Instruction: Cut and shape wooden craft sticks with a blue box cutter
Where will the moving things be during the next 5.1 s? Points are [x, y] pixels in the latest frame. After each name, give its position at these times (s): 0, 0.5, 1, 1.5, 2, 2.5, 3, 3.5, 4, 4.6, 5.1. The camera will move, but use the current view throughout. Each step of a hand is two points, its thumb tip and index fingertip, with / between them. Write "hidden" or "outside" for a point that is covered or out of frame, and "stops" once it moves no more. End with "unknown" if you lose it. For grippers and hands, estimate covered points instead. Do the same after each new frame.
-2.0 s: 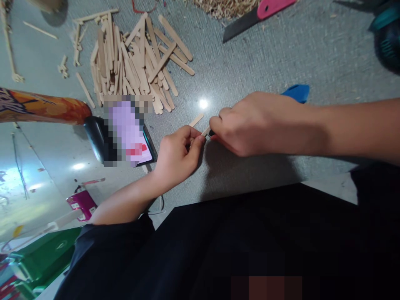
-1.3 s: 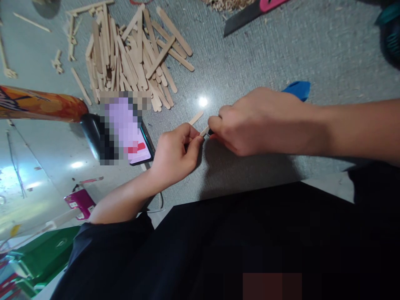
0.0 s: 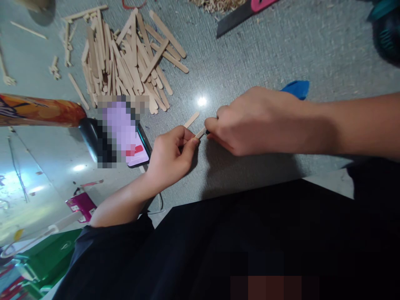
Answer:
blue box cutter: [285, 93] [278, 98] [279, 101] [283, 103] [287, 106] [293, 101] [206, 113] [236, 115] [234, 122] stops
wooden craft stick: [201, 133] [201, 134] [201, 135] [201, 135] [201, 135] [203, 134] [196, 126] [199, 143] [205, 153] stops
left hand: [197, 141]/[191, 148] [198, 140]/[192, 147] [198, 140]/[192, 148] [199, 141]/[192, 148] [198, 141]/[191, 149] [198, 141]/[192, 149] [196, 132]/[190, 142] [200, 136]/[203, 135] [198, 131]/[200, 130] [200, 131]/[202, 131] [193, 125]/[200, 138]
right hand: [218, 129]/[225, 129] [214, 133]/[225, 133] [220, 128]/[226, 132] [216, 133]/[227, 133] [218, 133]/[228, 134] [221, 133]/[233, 135] [204, 122]/[224, 125] [191, 123]/[215, 125] [190, 140]/[214, 132] [191, 144]/[214, 133] [192, 144]/[214, 130]

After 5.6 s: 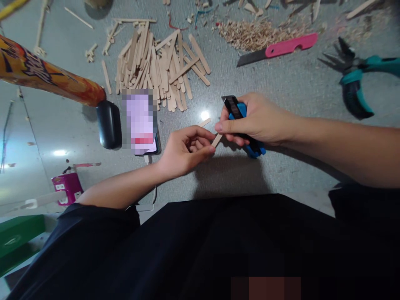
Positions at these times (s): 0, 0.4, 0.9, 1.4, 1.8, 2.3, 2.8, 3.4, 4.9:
blue box cutter: [242, 126] [238, 150] [236, 153] [241, 149] [241, 151] [241, 152] [245, 159] [248, 163] [248, 163]
wooden craft stick: [217, 139] [206, 132] [208, 134] stops
left hand: [219, 152]/[215, 142] [215, 143]/[204, 122] [213, 145]/[205, 121] [213, 146]/[205, 125] [212, 146]/[205, 131] [214, 146]/[204, 132] [209, 146]/[205, 133] [210, 147]/[209, 133] [212, 149]/[209, 134]
right hand: [204, 133]/[223, 127] [205, 129]/[223, 138] [214, 137]/[217, 147] [214, 137]/[221, 148] [212, 137]/[224, 147] [211, 138]/[224, 148] [210, 137]/[225, 148] [211, 139]/[227, 148] [214, 139]/[229, 149]

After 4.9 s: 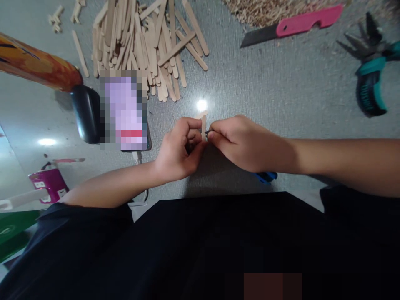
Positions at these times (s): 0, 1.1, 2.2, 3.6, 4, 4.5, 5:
blue box cutter: [246, 164] [243, 156] [243, 160] [239, 153] [240, 156] [236, 153] [233, 149]
left hand: [208, 147]/[205, 131] [212, 151]/[205, 135] [212, 152]/[206, 134] [211, 149]/[207, 134] [211, 149]/[208, 131] [209, 147]/[207, 126] [206, 146]/[211, 125]
right hand: [210, 135]/[226, 148] [202, 139]/[220, 155] [201, 140]/[220, 155] [201, 132]/[217, 147] [204, 136]/[215, 153] [199, 132]/[217, 144] [196, 134]/[221, 141]

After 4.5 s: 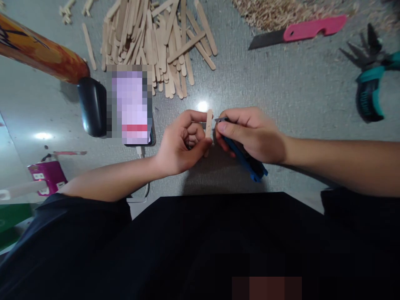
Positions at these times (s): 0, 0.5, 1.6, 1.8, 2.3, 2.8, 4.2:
blue box cutter: [241, 150] [238, 146] [238, 144] [238, 143] [240, 153] [241, 153] [248, 157]
left hand: [214, 144]/[213, 123] [211, 143]/[218, 122] [214, 143]/[217, 122] [214, 138]/[210, 116] [213, 139]/[208, 118] [214, 141]/[211, 115] [211, 145]/[221, 116]
right hand: [206, 128]/[222, 141] [202, 130]/[226, 139] [205, 131]/[223, 139] [208, 127]/[225, 134] [204, 131]/[223, 145] [211, 130]/[223, 145] [204, 135]/[224, 149]

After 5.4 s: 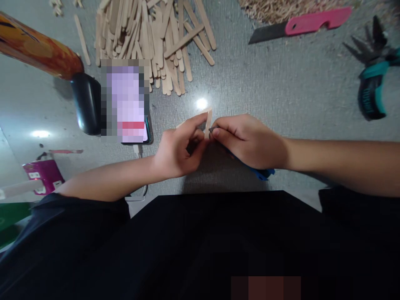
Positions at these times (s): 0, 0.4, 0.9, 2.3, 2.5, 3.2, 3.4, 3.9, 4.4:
blue box cutter: [241, 155] [245, 150] [252, 164] [234, 152] [234, 151] [237, 148] [237, 148] [238, 145] [239, 148]
wooden craft stick: [208, 129] [211, 131] [212, 134] [211, 129] [210, 121] [208, 121] [207, 121] [206, 118] [204, 118]
left hand: [208, 143]/[217, 115] [209, 147]/[218, 118] [216, 148]/[220, 120] [214, 145]/[208, 120] [211, 139]/[210, 114] [213, 136]/[211, 126] [214, 136]/[210, 126] [216, 135]/[208, 128] [215, 130]/[206, 127]
right hand: [211, 131]/[225, 146] [202, 137]/[227, 150] [210, 137]/[229, 150] [226, 119]/[232, 142] [217, 120]/[225, 143] [213, 112]/[224, 145] [212, 113]/[225, 141] [211, 124]/[220, 134] [210, 124]/[214, 133]

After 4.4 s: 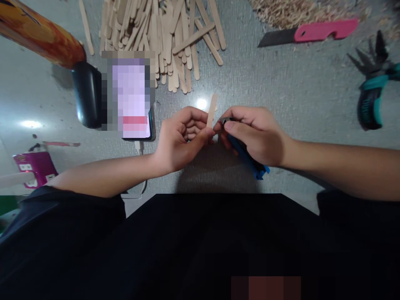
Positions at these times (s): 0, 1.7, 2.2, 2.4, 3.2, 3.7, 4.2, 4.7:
blue box cutter: [244, 149] [243, 151] [243, 152] [243, 152] [250, 162] [257, 152] [247, 142] [248, 147]
wooden craft stick: [211, 117] hidden [210, 125] [210, 125] [212, 127] [214, 123] [218, 105] [214, 117]
right hand: [215, 124]/[219, 133] [216, 131]/[215, 142] [216, 133]/[216, 143] [215, 132]/[219, 143] [219, 135]/[228, 149] [216, 130]/[231, 143] [224, 115]/[234, 131] [219, 124]/[233, 137]

